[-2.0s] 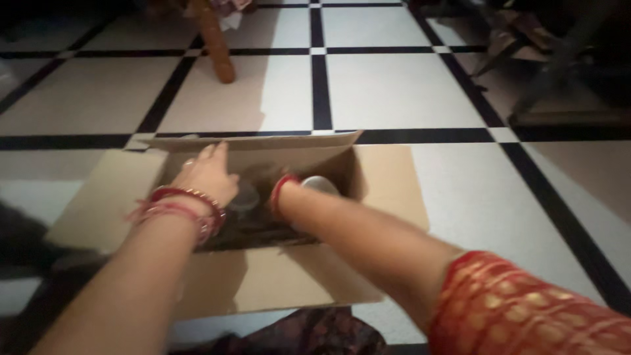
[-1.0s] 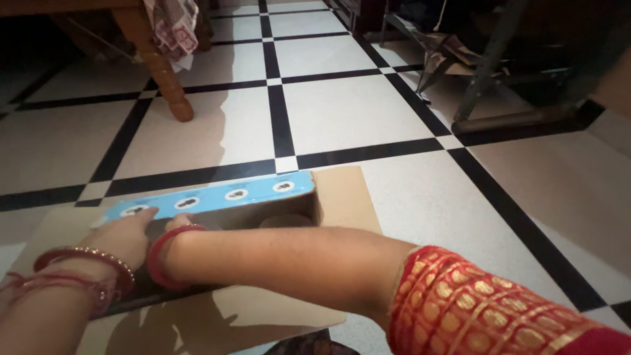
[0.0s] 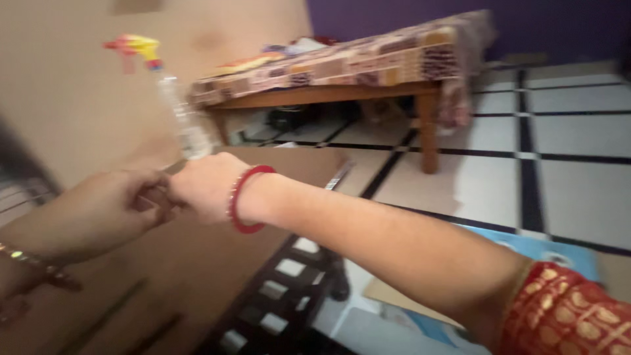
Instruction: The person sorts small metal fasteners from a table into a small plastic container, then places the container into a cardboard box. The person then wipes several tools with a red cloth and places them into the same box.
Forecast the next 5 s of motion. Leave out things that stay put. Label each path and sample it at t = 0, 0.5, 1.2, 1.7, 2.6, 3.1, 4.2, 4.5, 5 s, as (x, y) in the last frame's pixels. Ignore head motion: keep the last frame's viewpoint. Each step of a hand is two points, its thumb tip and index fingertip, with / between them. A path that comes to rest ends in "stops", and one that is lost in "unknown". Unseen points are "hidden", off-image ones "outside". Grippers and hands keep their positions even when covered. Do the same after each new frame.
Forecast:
thin metal rod tool with curved head: hidden (2, 253) (31, 258) (27, 279) outside stops
left hand: (167, 209)/(175, 197) outside outside outside unknown
right hand: (188, 209)/(180, 207) (36, 328)/(16, 337) (111, 235)/(91, 243) (72, 257)/(59, 262) outside unknown

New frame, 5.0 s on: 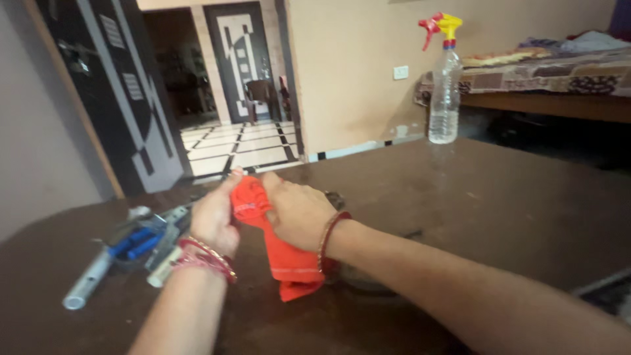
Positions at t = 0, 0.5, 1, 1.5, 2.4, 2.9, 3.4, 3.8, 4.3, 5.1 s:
red cloth: (281, 242) (285, 240) (282, 224) (278, 239) (280, 246) (281, 239) (333, 172) (300, 189) (321, 194) (277, 177)
dark-handled screwdriver: (231, 173) (227, 174) (227, 169) (219, 179) (220, 179) (222, 171) (246, 177) (263, 194) (274, 187) (255, 201)
left hand: (235, 170)/(238, 173) (232, 166)/(241, 172) (224, 169)/(233, 171) (225, 169)/(236, 172) (231, 175)/(244, 181) (228, 173)/(233, 172) (238, 177)/(254, 175) (264, 183)/(273, 193) (275, 197)/(276, 185) (271, 197)/(270, 196)
right hand: (273, 210)/(274, 188) (260, 202)/(257, 191) (263, 184)/(252, 183) (256, 207)/(251, 191) (268, 209)/(271, 189) (268, 201)/(273, 184) (305, 135)/(295, 111) (298, 177)/(265, 153) (308, 170)/(291, 148) (285, 194)/(266, 179)

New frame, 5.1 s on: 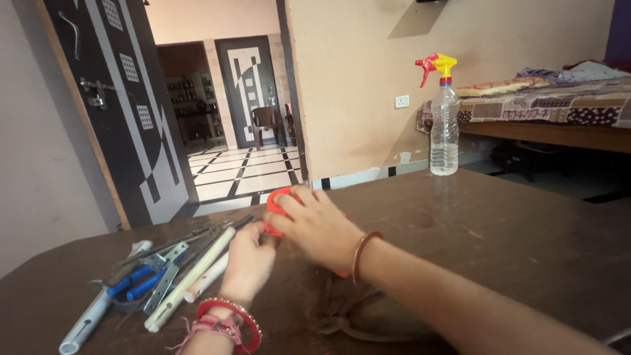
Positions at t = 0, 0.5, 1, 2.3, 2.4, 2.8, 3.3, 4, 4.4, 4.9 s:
red cloth: (286, 212) (289, 213) (302, 229) (353, 227) (358, 234) (355, 244) stops
dark-handled screwdriver: (264, 235) (269, 235) hidden (298, 219) (295, 226) (293, 216) (354, 184) outside outside hidden
left hand: (279, 230)/(279, 229) (285, 232)/(277, 233) (266, 222)/(284, 230) (291, 227)/(309, 231) (292, 228)/(307, 228) (296, 232)/(299, 226) (321, 247)/(329, 247) (593, 253)/(584, 242) outside outside
right hand: (294, 228)/(275, 214) (305, 213)/(281, 197) (302, 223)/(272, 207) (338, 209)/(322, 180) (338, 235)/(327, 202) (297, 214)/(303, 214) (357, 156)/(355, 164) (607, 234)/(601, 227) outside outside

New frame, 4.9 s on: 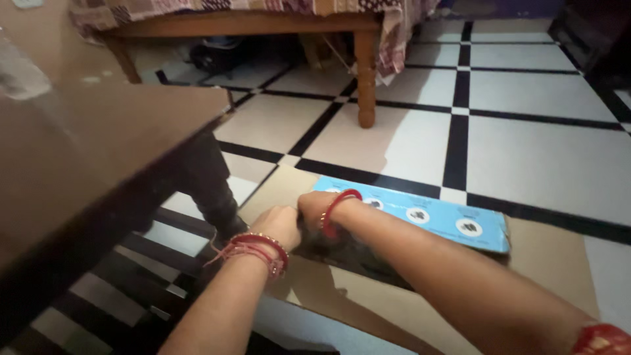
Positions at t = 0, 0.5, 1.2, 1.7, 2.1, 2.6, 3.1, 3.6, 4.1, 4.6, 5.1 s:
left hand: (295, 230)/(295, 225) (290, 232)/(292, 235) (264, 175)/(256, 182) outside unknown
right hand: (308, 229)/(308, 223) (303, 231)/(303, 232) (291, 205)/(285, 192) outside outside outside unknown

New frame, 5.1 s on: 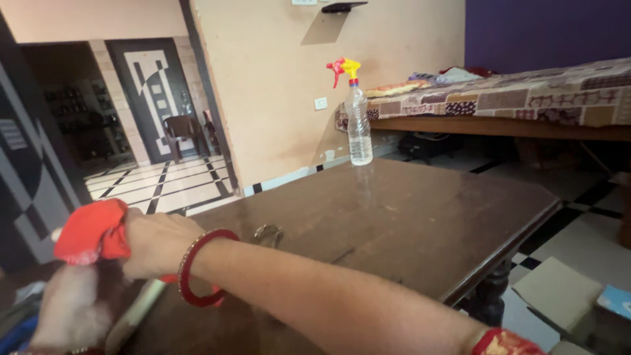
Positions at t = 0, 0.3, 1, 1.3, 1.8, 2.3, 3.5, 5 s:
red cloth: (104, 237) (130, 238) (271, 239) (265, 240) (294, 251) stops
white plastic pipe: (84, 242) (104, 243) (184, 185) (207, 184) (310, 187) (534, 236) (564, 334) hidden
left hand: (98, 237)/(110, 233) (95, 224)/(106, 216) (172, 183)/(202, 176) (218, 169)/(222, 178) (307, 205)/(299, 194) (530, 251)/(514, 233) (583, 343)/(577, 332) (260, 221)/(262, 215)
right hand: (128, 276)/(141, 230) (138, 268)/(95, 254) (241, 186)/(245, 197) (282, 256)/(291, 243) (327, 194)/(323, 170) (564, 253)/(542, 238) outside (329, 229)/(323, 225)

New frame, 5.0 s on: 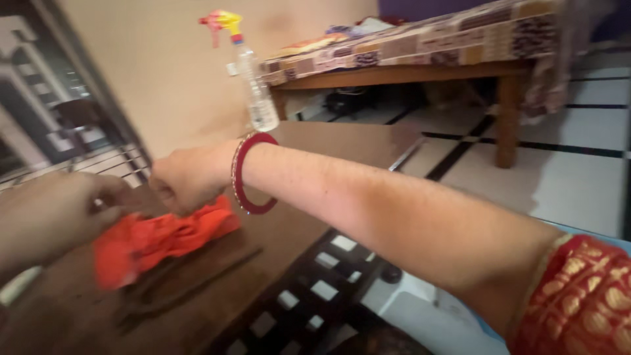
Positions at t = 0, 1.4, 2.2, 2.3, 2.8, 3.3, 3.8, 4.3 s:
red cloth: (163, 237) (72, 263) outside outside (28, 249) (44, 252) (125, 234) (125, 217)
cream plastic pipe: (18, 286) (3, 246) outside outside outside outside outside (16, 224)
left hand: (107, 216)/(117, 208) outside/(20, 239) outside outside outside outside outside outside/(0, 209)
right hand: (185, 209)/(180, 206) outside/(31, 193) outside outside outside (41, 274)/(12, 256) (52, 252)/(42, 238) (26, 210)/(71, 198)

